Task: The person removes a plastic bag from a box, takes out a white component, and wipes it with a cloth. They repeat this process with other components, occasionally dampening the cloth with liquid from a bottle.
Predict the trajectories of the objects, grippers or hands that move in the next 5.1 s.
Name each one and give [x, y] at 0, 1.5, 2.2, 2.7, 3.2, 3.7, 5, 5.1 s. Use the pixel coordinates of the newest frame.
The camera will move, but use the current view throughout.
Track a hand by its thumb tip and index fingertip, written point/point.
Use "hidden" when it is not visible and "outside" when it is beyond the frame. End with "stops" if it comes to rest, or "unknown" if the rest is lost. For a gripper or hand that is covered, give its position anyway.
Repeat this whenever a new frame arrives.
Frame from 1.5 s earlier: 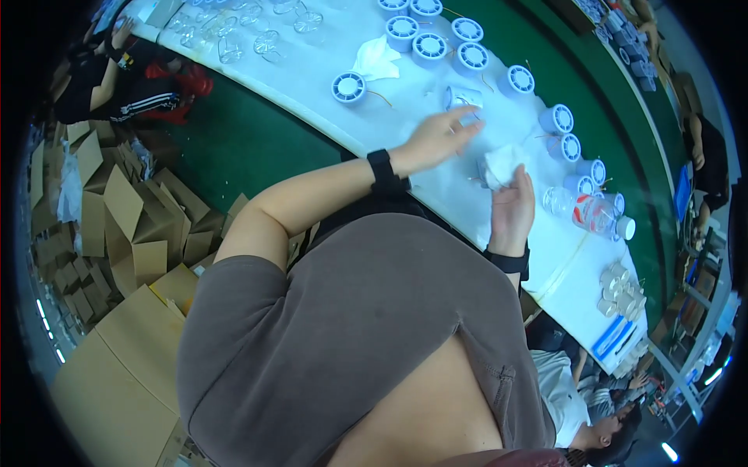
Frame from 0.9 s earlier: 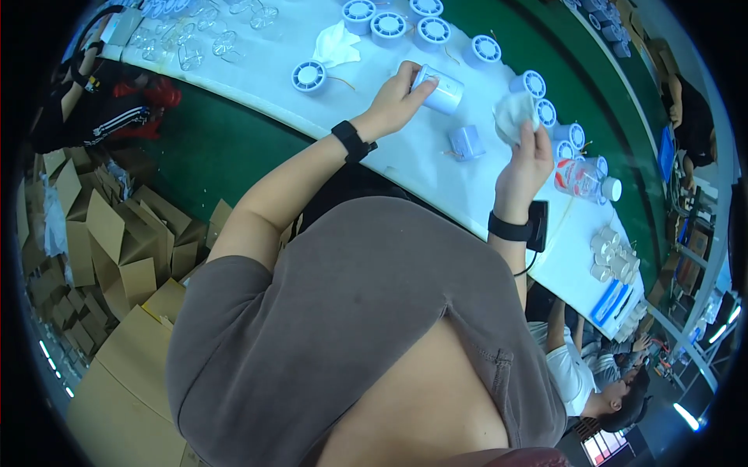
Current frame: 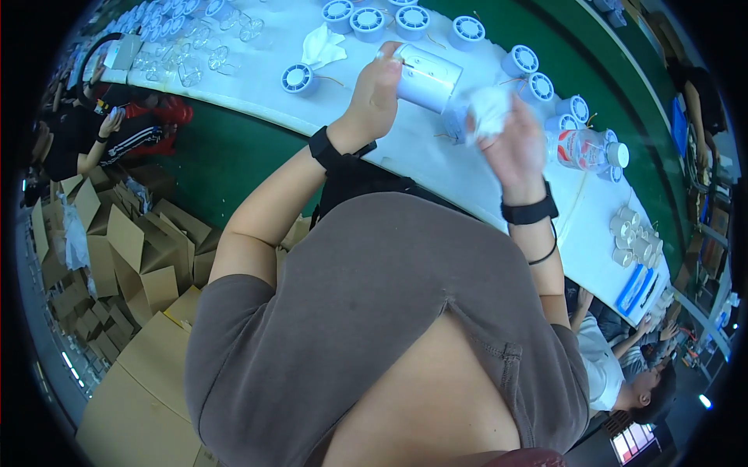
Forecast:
white wiping cloth: [487, 112] [435, 115] [415, 93] [402, 86] [426, 91] [428, 80] hidden hidden
white cylindrical component: [425, 78] [417, 119] [398, 121] [309, 86] [271, 72] [254, 71] stops
white cylindrical component: [338, 14] [338, 14] [338, 14] [338, 14] [338, 14] [338, 14] [385, 112] [386, 114]
left hand: [406, 70]/[419, 64] [431, 137]/[425, 69] [418, 131]/[402, 38] [330, 92]/[310, 42] [300, 74]/[283, 51] [303, 94]/[293, 61] [396, 125]/[383, 75] [394, 124]/[386, 77]
right hand: [490, 95]/[470, 81] [435, 127]/[431, 94] [416, 110]/[413, 93] [411, 80]/[405, 81] [439, 79]/[428, 83] [440, 68]/[430, 72] [391, 121]/[394, 122] [395, 109]/[398, 109]

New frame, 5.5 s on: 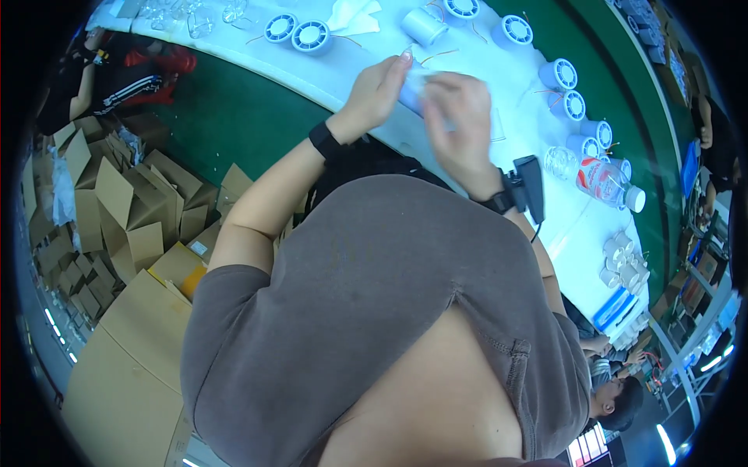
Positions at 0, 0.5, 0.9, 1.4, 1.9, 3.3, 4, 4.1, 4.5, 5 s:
white wiping cloth: [428, 82] [472, 115] [478, 72] [476, 90] [454, 89] [470, 96] [483, 92] [515, 89] [427, 54] [523, 86]
white cylindrical component: [415, 92] [438, 75] [463, 90] [457, 99] [448, 96] [361, 44] stops
white cylindrical component: [424, 27] [424, 27] [424, 27] [424, 27] [424, 27] [452, 79] [444, 115] [422, 106] [416, 99] [440, 76]
left hand: [413, 70]/[406, 75] [401, 47]/[428, 66] [426, 62]/[445, 51] [439, 69]/[453, 59] [455, 116]/[447, 50] [456, 103]/[442, 48] [442, 134]/[439, 63] [429, 106]/[420, 51] [384, 58]/[426, 62] [400, 28]/[437, 37]
right hand: [452, 85]/[451, 76] [506, 90]/[466, 76] [490, 93]/[481, 62] [482, 103]/[476, 83] [465, 103]/[446, 85] [469, 93]/[477, 89] [486, 82]/[490, 89] [520, 78]/[516, 77] [444, 99]/[430, 82] [535, 92]/[525, 78]

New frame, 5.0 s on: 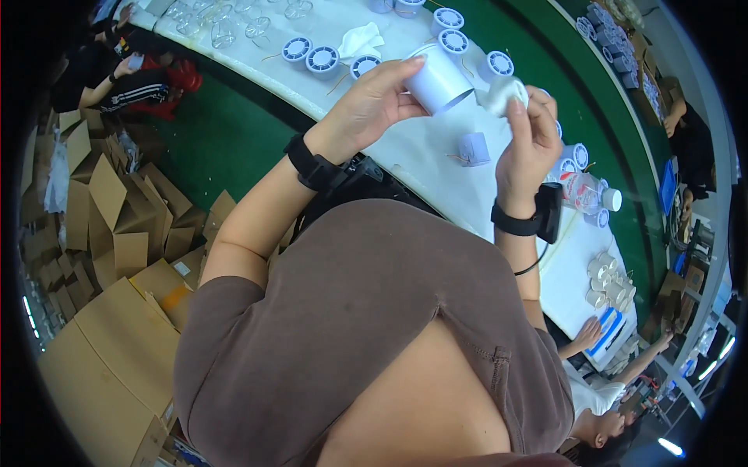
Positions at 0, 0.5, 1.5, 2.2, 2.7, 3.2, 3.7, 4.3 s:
white wiping cloth: [504, 97] [435, 86] [469, 135] [446, 135] [479, 148] [484, 118] [428, 95] [503, 112]
white cylindrical component: [438, 79] [428, 108] [465, 97] [413, 48] [339, 34] [329, 35] stops
white cylindrical component: outside outside outside outside outside outside [434, 95] [451, 110]
left hand: [406, 47]/[434, 59] [413, 62]/[423, 90] [432, 69]/[440, 73] [413, 50]/[399, 24] [349, 37]/[348, 15] [380, 10]/outside [443, 117]/[434, 74] [462, 117]/[450, 86]
right hand: [514, 101]/[506, 90] [435, 116]/[429, 91] [472, 116]/[456, 104] [464, 134]/[451, 134] [493, 150]/[483, 140] [504, 117]/[494, 103] [450, 96]/[452, 92] [509, 99]/[504, 100]

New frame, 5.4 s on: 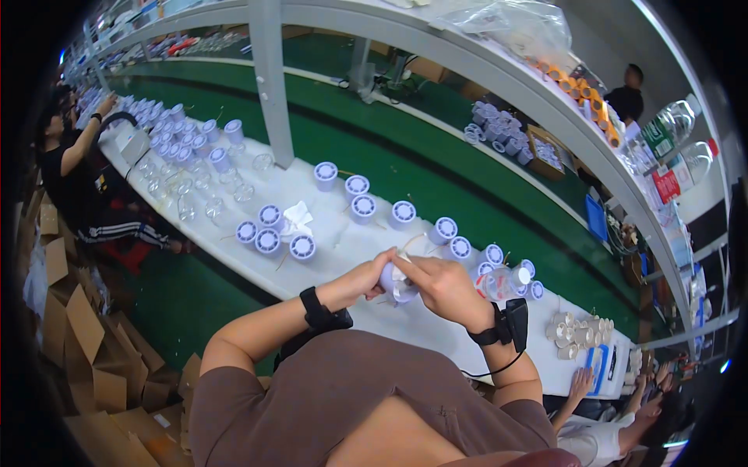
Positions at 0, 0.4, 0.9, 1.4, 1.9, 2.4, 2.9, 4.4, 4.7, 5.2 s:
white wiping cloth: [402, 269] [447, 270] [447, 300] [450, 282] [453, 265] [455, 272] [458, 278] [383, 277] [452, 259] [401, 259]
white cylindrical component: [399, 283] [429, 275] [440, 296] [447, 270] [445, 256] [416, 269] [336, 242] stops
white cylindrical component: [325, 176] [325, 176] [325, 176] [325, 176] [325, 176] [325, 176] [325, 176] [385, 279] [380, 272] [391, 276]
left hand: [390, 247]/[396, 275] [418, 244]/[422, 280] [435, 264]/[433, 297] [417, 240]/[424, 259] [428, 260]/[433, 228] [399, 261]/[411, 233] [343, 255]/[337, 232] [384, 294]/[395, 240] [379, 273]/[378, 252] [377, 254]/[377, 254]
right hand: [422, 277]/[401, 257] [455, 282]/[451, 257] [459, 295]/[454, 280] [451, 280]/[442, 265] [456, 273]/[450, 255] [424, 268]/[402, 273] [467, 273]/[452, 271] [386, 283]/[390, 281] [448, 255]/[448, 254] [402, 276]/[394, 266]

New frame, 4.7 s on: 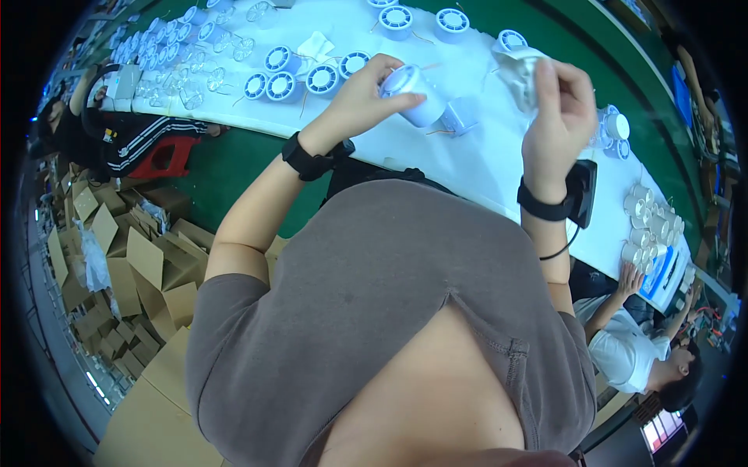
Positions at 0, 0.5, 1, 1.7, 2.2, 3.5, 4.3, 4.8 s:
white wiping cloth: [520, 79] [442, 76] [439, 53] [485, 64] [494, 99] [429, 57] [438, 51] [516, 45]
white cylindrical component: [414, 96] [424, 101] [424, 74] [457, 78] [343, 18] [329, 41] stops
white cylindrical component: [395, 22] [395, 22] [395, 22] [395, 22] [395, 22] [427, 75] [431, 74] [430, 54]
left hand: [416, 97]/[413, 70] [403, 72]/[408, 72] [401, 39]/[440, 79] [439, 50]/[455, 64] [359, 22]/[338, 2] [437, 94]/[432, 48] [410, 46]/[416, 50] [393, 18]/[428, 32]
right hand: [513, 73]/[514, 72] [447, 100]/[435, 87] [475, 84]/[462, 54] [493, 86]/[483, 66] [500, 93]/[477, 88] [440, 64]/[442, 58] [474, 72]/[464, 47] [512, 67]/[497, 49]

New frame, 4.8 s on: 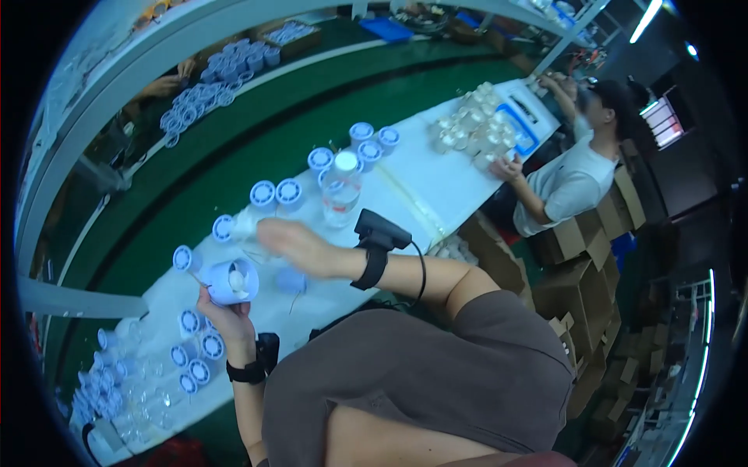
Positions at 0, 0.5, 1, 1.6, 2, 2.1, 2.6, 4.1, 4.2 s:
white wiping cloth: [248, 226] [241, 262] [240, 272] [302, 293] [246, 302] [258, 305] [292, 283] [231, 264] [243, 274]
white cylindrical component: [231, 281] [249, 279] [250, 293] [260, 302] [256, 302] [258, 306] [247, 283] [197, 307] [197, 307]
white cylindrical component: [186, 259] [186, 259] [186, 259] [186, 259] [186, 259] [186, 259] [186, 259] [243, 288] [245, 290]
left hand: [196, 287]/[217, 270] [219, 272]/[242, 259] [213, 277]/[240, 271] [230, 296]/[236, 275] [225, 280]/[262, 280] [233, 279]/[271, 286] [246, 283]/[224, 269] [265, 289]/[231, 273] [267, 290]/[233, 275]
right hand: [260, 244]/[247, 240] [275, 267]/[256, 261] [272, 273]/[270, 267] [259, 268]/[255, 274] [259, 276]/[230, 271] [265, 285]/[239, 282] [282, 273]/[272, 286] [234, 265]/[238, 260] [235, 262]/[239, 258]

